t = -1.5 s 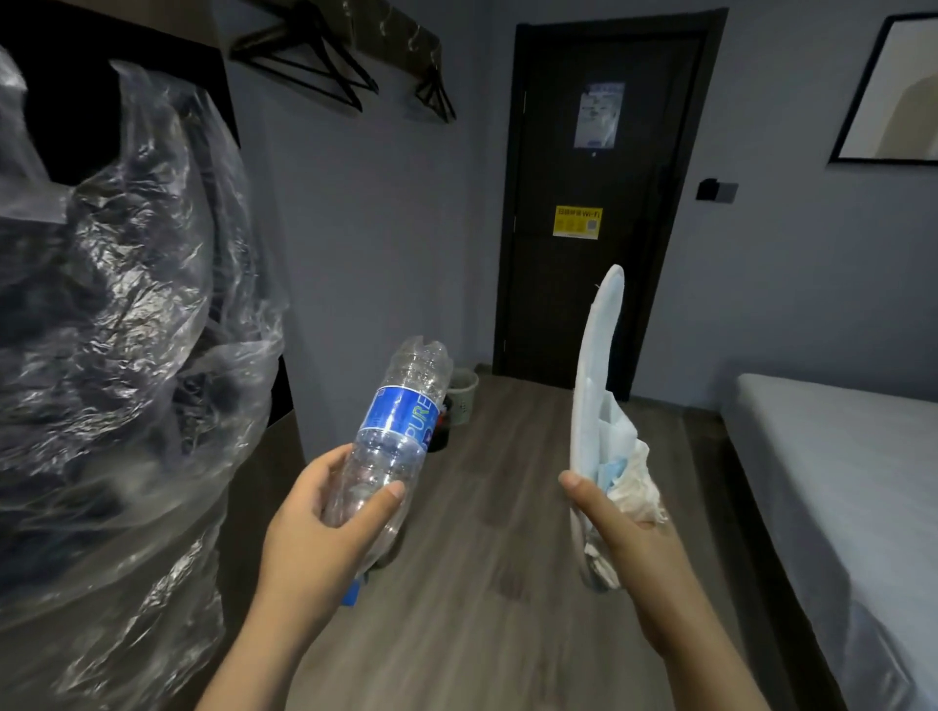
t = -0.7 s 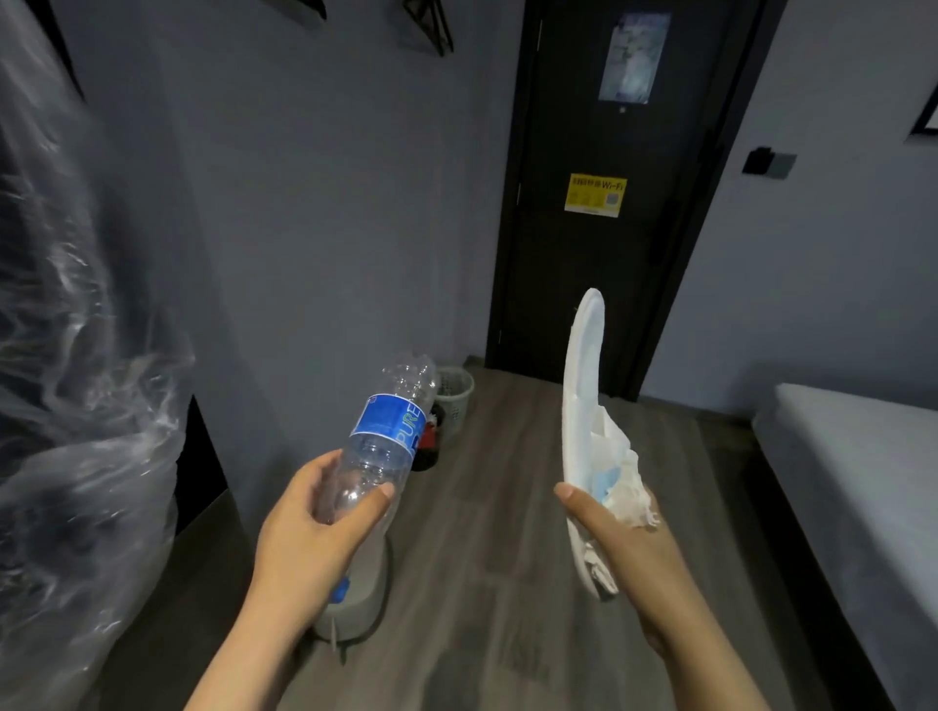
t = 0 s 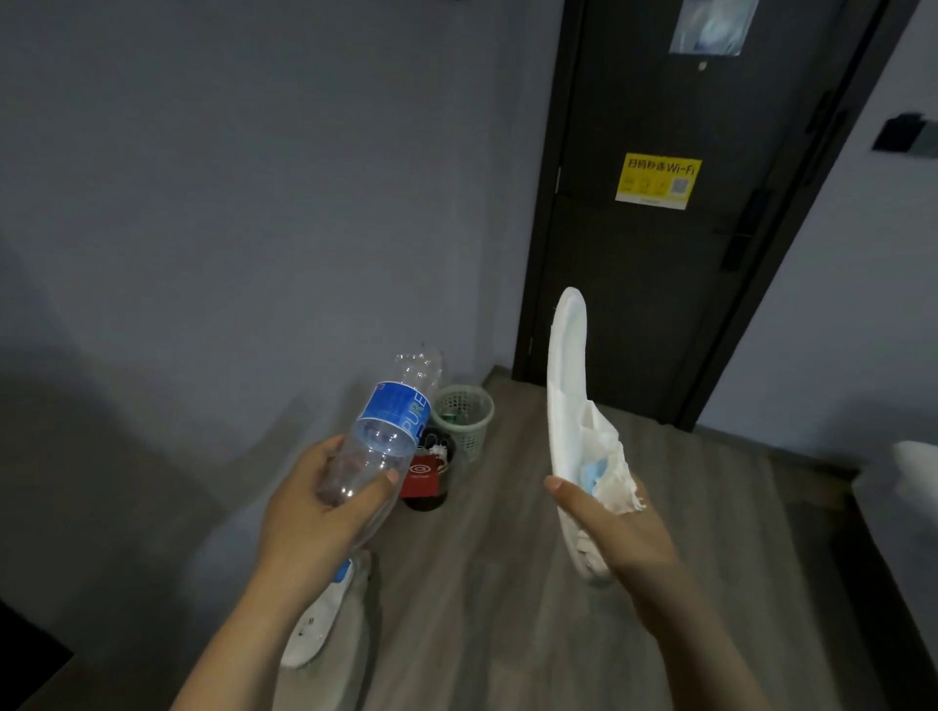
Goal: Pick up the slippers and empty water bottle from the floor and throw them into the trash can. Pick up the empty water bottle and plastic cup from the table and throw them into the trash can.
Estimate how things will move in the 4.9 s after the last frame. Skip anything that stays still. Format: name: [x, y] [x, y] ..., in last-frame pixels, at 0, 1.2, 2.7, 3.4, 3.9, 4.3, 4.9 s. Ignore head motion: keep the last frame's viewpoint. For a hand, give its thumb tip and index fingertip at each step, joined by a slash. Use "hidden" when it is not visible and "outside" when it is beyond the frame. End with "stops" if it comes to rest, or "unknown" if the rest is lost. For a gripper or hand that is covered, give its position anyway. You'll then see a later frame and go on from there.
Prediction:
clear water bottle with blue label: [384, 437] [415, 371] [462, 420] stops
white slippers bunched with tissue and blue wrapper: [582, 440] [527, 323] [511, 388] [438, 441] [425, 443] stops
left hand: [400, 469]/[361, 446] [450, 292]/[438, 293] [461, 357]/[455, 361] [412, 397]/[406, 400] [410, 382]/[404, 386] [416, 363]/[408, 368] [435, 274]/[425, 272]
right hand: [554, 482]/[592, 451] [512, 299]/[521, 293] [498, 345]/[512, 356] [430, 390]/[455, 406] [442, 388]/[449, 391] [449, 366]/[450, 368] [463, 267]/[452, 261]

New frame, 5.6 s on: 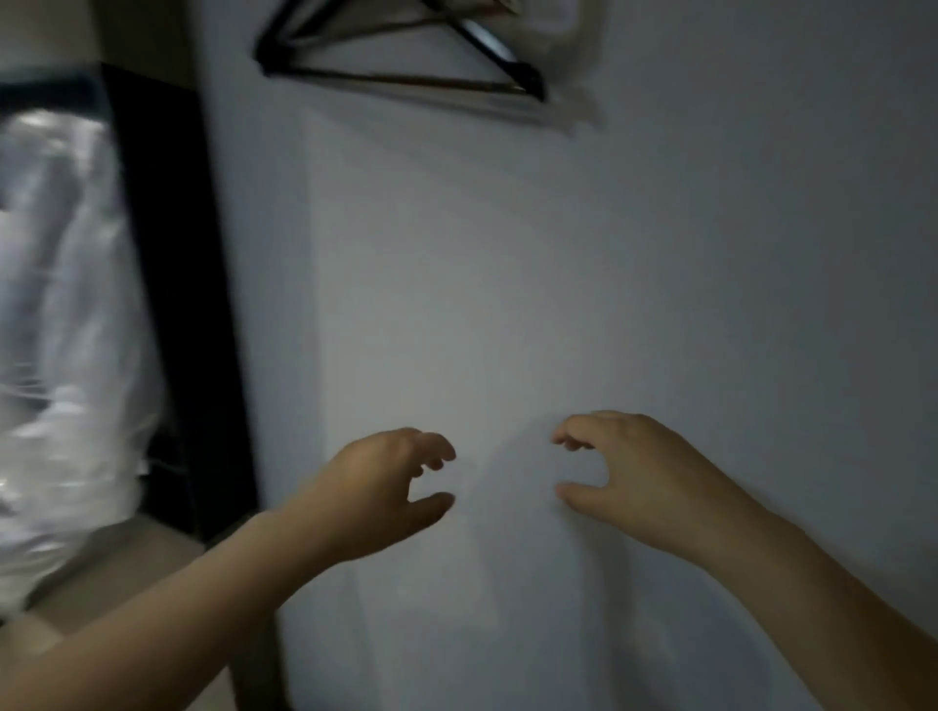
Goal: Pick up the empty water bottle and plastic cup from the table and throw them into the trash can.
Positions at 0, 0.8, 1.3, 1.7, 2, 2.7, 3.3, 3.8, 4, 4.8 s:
left hand: [458, 495]/[464, 454] outside outside outside outside outside outside outside outside outside
right hand: [549, 480]/[540, 433] outside outside outside outside outside outside outside outside outside

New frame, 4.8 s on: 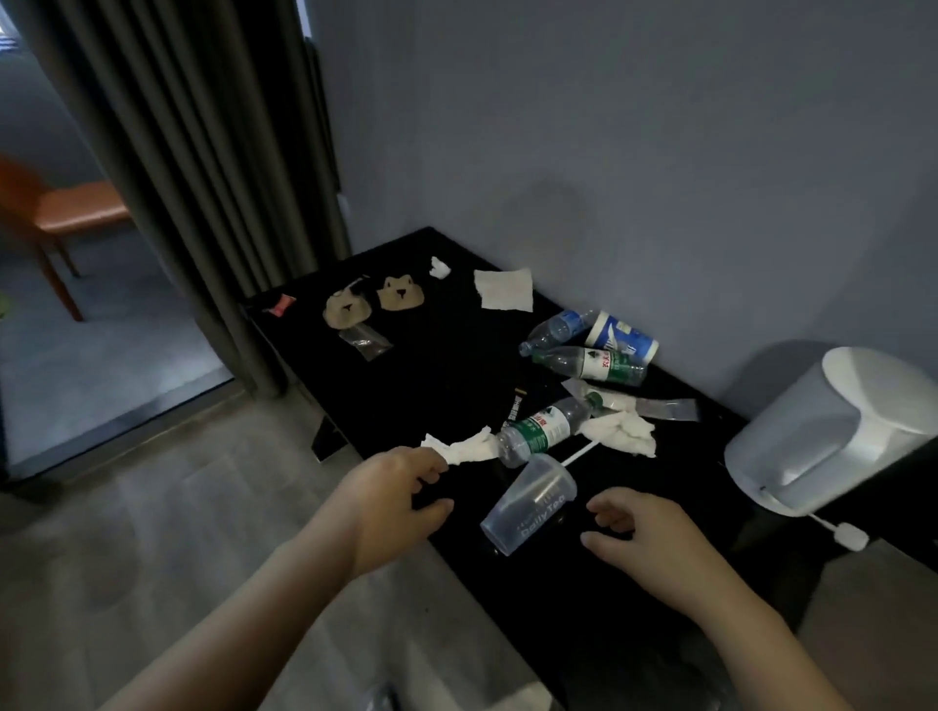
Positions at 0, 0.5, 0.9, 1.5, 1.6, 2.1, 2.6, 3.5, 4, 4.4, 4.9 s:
clear water bottle with green cap and label: [545, 428] [545, 428] [545, 428] [545, 428] [545, 428] [548, 426] [548, 437] [614, 398] outside hidden hidden
clear plastic cup with lid and straw: [529, 503] [529, 503] [529, 503] [529, 503] [529, 503] [524, 504] [522, 516] [613, 490] outside hidden hidden
left hand: [454, 500]/[453, 465] [455, 442]/[465, 420] [500, 404]/[508, 390] [529, 400]/[539, 395] [531, 402]/[544, 397] [559, 424]/[556, 403] [548, 438]/[546, 420] [605, 394]/[616, 387] outside unknown
right hand: [577, 539]/[580, 507] [552, 512]/[565, 490] [582, 461]/[597, 450] [571, 466]/[590, 463] [561, 472]/[580, 468] [535, 473]/[586, 494] [521, 480]/[563, 504] [612, 456]/[655, 481] outside unknown

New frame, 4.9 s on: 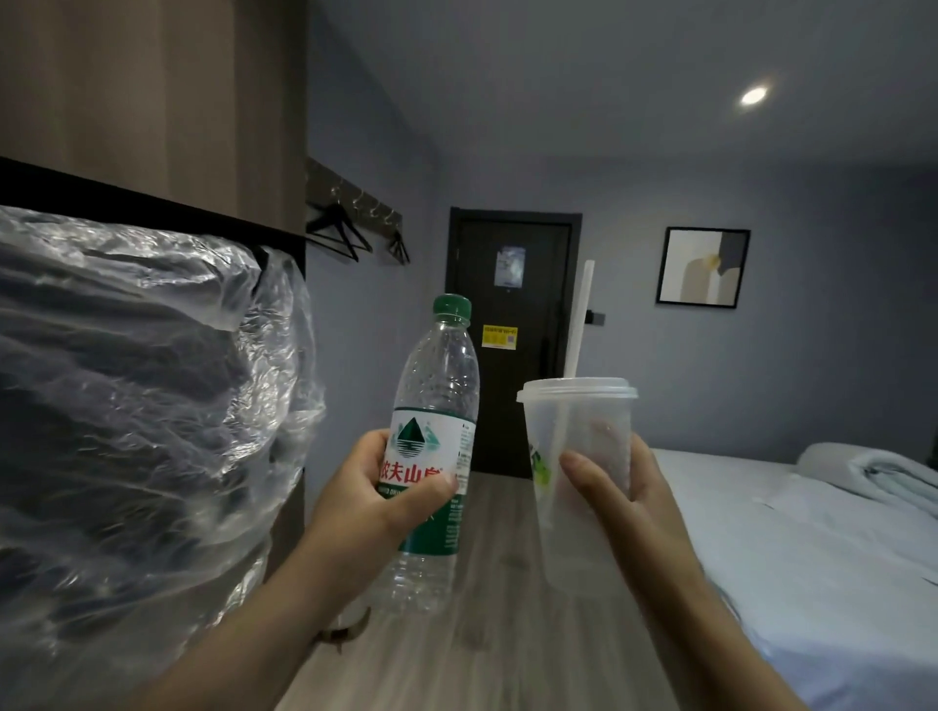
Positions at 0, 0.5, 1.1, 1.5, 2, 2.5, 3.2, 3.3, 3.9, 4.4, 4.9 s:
clear water bottle with green cap and label: [431, 454] [446, 379] [489, 354] [473, 349] [451, 329] [449, 329] [415, 336] [412, 337] [401, 364] [390, 414] [384, 459]
clear plastic cup with lid and straw: [582, 484] [532, 380] [551, 353] [522, 348] [489, 336] [484, 330] [446, 336] [442, 339] [429, 357] [415, 402] [408, 449]
left hand: [449, 485]/[432, 444] [456, 386]/[449, 373] [501, 358]/[489, 350] [482, 351]/[473, 345] [457, 331]/[451, 326] [455, 331]/[449, 326] [421, 336]/[415, 334] [418, 338]/[412, 337] [407, 363]/[402, 361] [397, 409]/[389, 408] [390, 453]/[384, 451]
right hand: [574, 471]/[579, 419] [527, 372]/[542, 351] [548, 345]/[555, 336] [520, 343]/[527, 336] [486, 333]/[493, 326] [482, 329]/[485, 323] [443, 336]/[447, 331] [439, 339]/[442, 334] [426, 357]/[427, 358] [410, 403]/[412, 405] [402, 449]/[406, 453]

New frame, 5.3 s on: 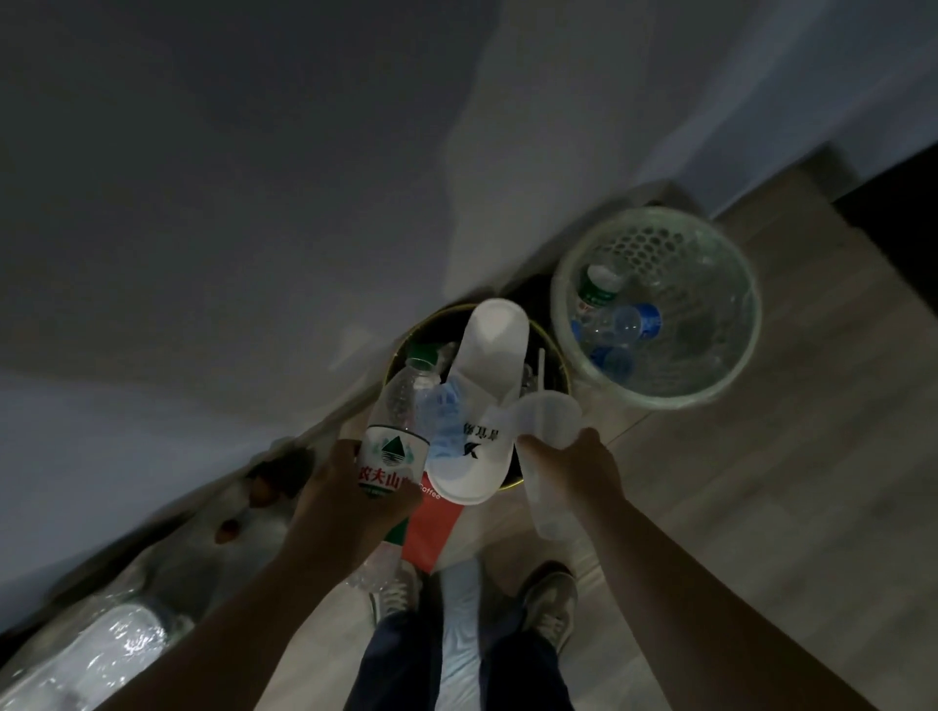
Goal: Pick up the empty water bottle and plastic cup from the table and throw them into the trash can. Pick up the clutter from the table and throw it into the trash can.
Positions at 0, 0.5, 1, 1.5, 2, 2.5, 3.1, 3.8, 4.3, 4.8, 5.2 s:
white slippers bunched with tissue and blue wrapper: [479, 402] [479, 402] [479, 402] [445, 406] [448, 420] [449, 420] [467, 452] [467, 452] [467, 452] hidden hidden
clear water bottle with green cap and label: [393, 460] [409, 392] [396, 395] [338, 420] [331, 405] [354, 410] [877, 221] hidden hidden hidden hidden
clear plastic cup with lid and straw: [550, 459] [523, 434] [530, 427] [530, 427] [530, 427] [530, 427] [530, 427] [530, 427] [530, 427] hidden hidden
left hand: [415, 490]/[379, 455] [420, 462]/[390, 431] [410, 466]/[383, 432] [376, 481]/[347, 450] [380, 469]/[352, 436] [379, 466]/[348, 431] [518, 398]/[481, 351] [639, 372]/[607, 350] [707, 353]/[679, 302] unknown
right hand: [521, 434]/[568, 436] [488, 409]/[532, 409] [465, 394]/[492, 371] [445, 412]/[479, 403] [416, 445]/[462, 390] [427, 449]/[458, 404] [620, 421]/[624, 397] [729, 460]/[733, 432] [844, 428]/[845, 378] unknown

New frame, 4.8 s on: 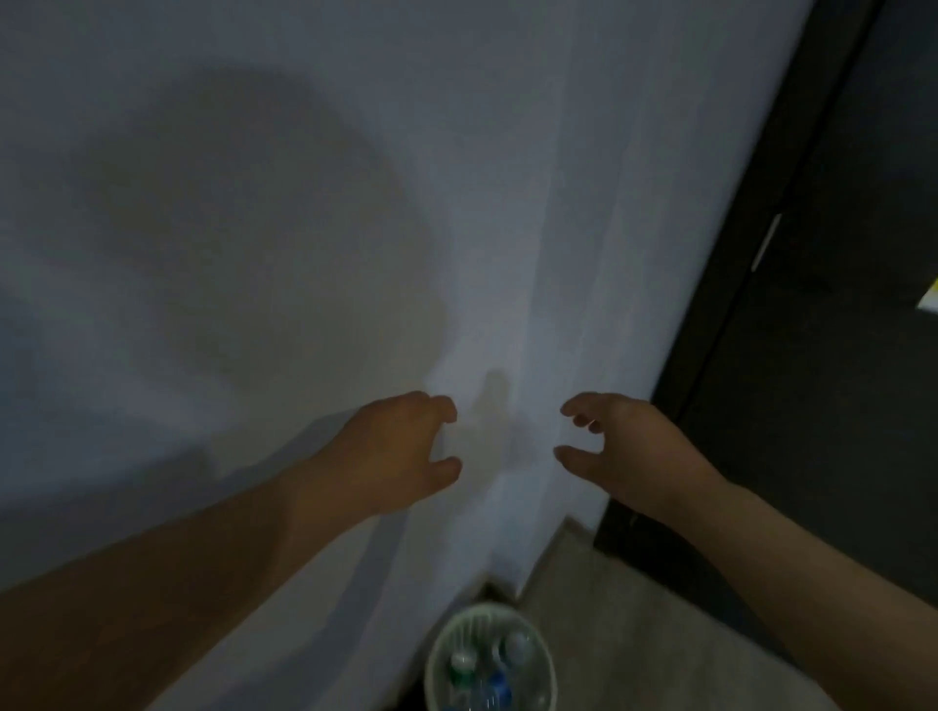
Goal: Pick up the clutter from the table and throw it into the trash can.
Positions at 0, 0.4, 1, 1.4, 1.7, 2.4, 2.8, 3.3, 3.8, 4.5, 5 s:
left hand: [460, 459]/[458, 406] outside unknown
right hand: [551, 452]/[557, 405] outside unknown

